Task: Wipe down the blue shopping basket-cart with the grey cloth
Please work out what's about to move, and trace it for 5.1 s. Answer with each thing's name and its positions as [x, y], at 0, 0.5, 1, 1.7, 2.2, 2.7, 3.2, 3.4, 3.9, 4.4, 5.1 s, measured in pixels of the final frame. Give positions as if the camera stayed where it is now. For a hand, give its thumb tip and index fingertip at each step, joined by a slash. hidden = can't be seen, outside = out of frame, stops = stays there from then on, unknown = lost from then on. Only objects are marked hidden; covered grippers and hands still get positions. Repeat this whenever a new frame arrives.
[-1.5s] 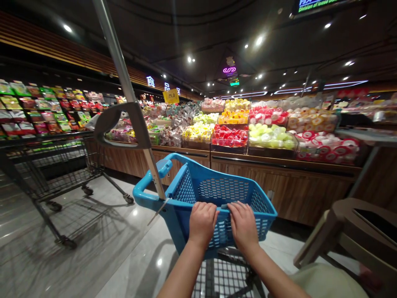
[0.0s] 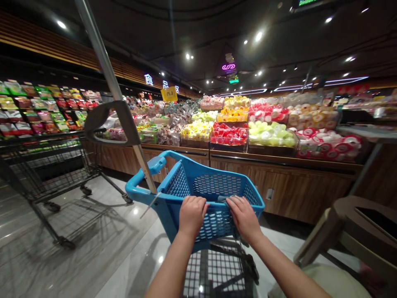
grey cloth: [223, 199] [246, 202] [241, 199] [219, 201] [246, 202] [211, 200] [247, 200] [236, 200] [221, 201] [248, 201] [214, 200]
left hand: [208, 203]/[207, 203] [200, 203]/[201, 200] [192, 200]/[195, 197] [194, 203]/[196, 201] [197, 204]/[199, 203] stops
right hand: [233, 210]/[227, 200] [254, 212]/[249, 201] [246, 207]/[241, 198] [229, 213]/[221, 202] [255, 211]/[248, 200] [223, 212]/[214, 199] [256, 210]/[250, 199] [243, 210]/[236, 199] [233, 213]/[224, 202] [256, 210]/[250, 200] [227, 213]/[218, 201]

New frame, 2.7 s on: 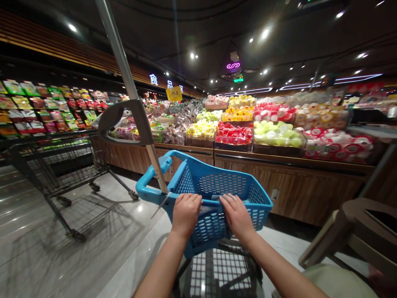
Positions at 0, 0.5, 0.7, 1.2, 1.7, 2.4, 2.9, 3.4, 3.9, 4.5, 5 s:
grey cloth: [216, 198] [252, 199] [241, 199] [226, 199] [253, 199] [219, 197] [252, 198] [217, 197] [235, 200] [235, 198] [226, 199]
right hand: [228, 210]/[219, 197] [261, 209]/[255, 198] [248, 208]/[241, 197] [238, 211]/[229, 200] [261, 209]/[255, 199] [232, 211]/[223, 199] [262, 209]/[256, 197] [229, 211]/[221, 196] [249, 213]/[239, 201] [245, 211]/[236, 196] [240, 212]/[230, 200]

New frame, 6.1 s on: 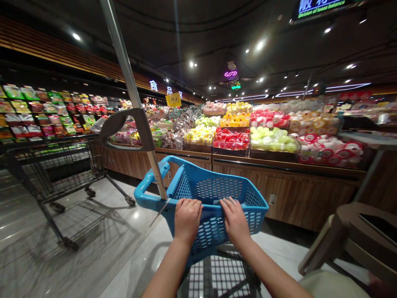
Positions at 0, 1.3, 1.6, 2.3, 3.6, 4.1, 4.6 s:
grey cloth: [218, 203] [232, 203] [247, 202] [229, 203] [243, 204] [230, 205] [230, 205]
right hand: [230, 214]/[221, 201] [245, 214]/[236, 203] [255, 211]/[250, 201] [237, 211]/[232, 202] [251, 214]/[245, 204] [238, 212]/[233, 204] [240, 215]/[234, 205]

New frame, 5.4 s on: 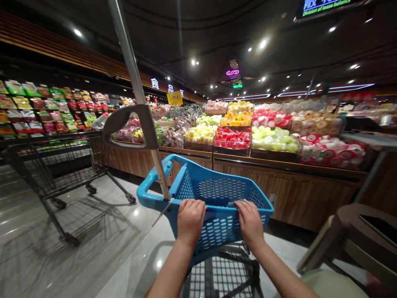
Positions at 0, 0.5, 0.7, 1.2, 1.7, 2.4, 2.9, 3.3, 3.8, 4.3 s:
grey cloth: [231, 204] [231, 204] [243, 204] [237, 205] [234, 205] [239, 204] [217, 203] [235, 204] [212, 203] [230, 203]
right hand: [240, 211]/[235, 203] [241, 214]/[234, 204] [252, 213]/[246, 204] [245, 212]/[239, 203] [244, 214]/[237, 204] [247, 212]/[241, 203] [227, 214]/[221, 203] [244, 214]/[237, 203] [221, 214]/[214, 202] [240, 216]/[233, 205]

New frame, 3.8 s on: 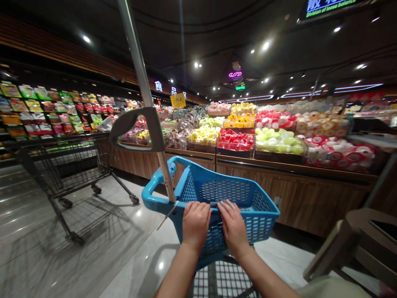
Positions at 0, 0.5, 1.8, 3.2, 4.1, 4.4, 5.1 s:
grey cloth: [215, 204] [234, 205] [230, 206] [214, 206] [230, 203] [224, 202] [224, 200]
left hand: [210, 208]/[212, 207] [210, 209]/[213, 205] [212, 210]/[214, 205] [210, 210]/[213, 205] [198, 222]/[205, 211] [197, 216]/[200, 204] [171, 202]/[173, 189]
right hand: [224, 216]/[217, 204] [244, 219]/[237, 207] [239, 216]/[232, 204] [224, 218]/[216, 205] [240, 214]/[232, 203] [234, 213]/[226, 203] [234, 211]/[227, 201]

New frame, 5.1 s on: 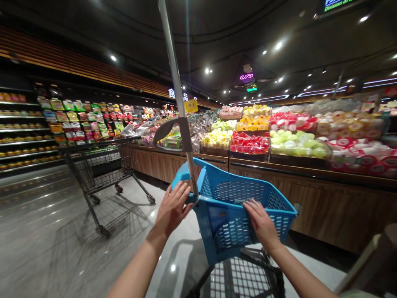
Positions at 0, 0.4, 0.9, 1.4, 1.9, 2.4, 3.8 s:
grey cloth: [240, 202] [244, 200] [229, 198] [229, 199] [246, 201] [223, 198] [228, 198]
left hand: [190, 201]/[192, 188] [195, 197]/[196, 192] [196, 199]/[195, 196] [197, 197]/[196, 197] [193, 196]/[195, 197] [194, 194]/[195, 199] [197, 199]/[198, 194]
right hand: [251, 214]/[243, 203] [254, 211]/[246, 201] [241, 212]/[233, 200] [240, 211]/[232, 198] [255, 213]/[247, 202] [235, 212]/[227, 198] [241, 212]/[233, 200]

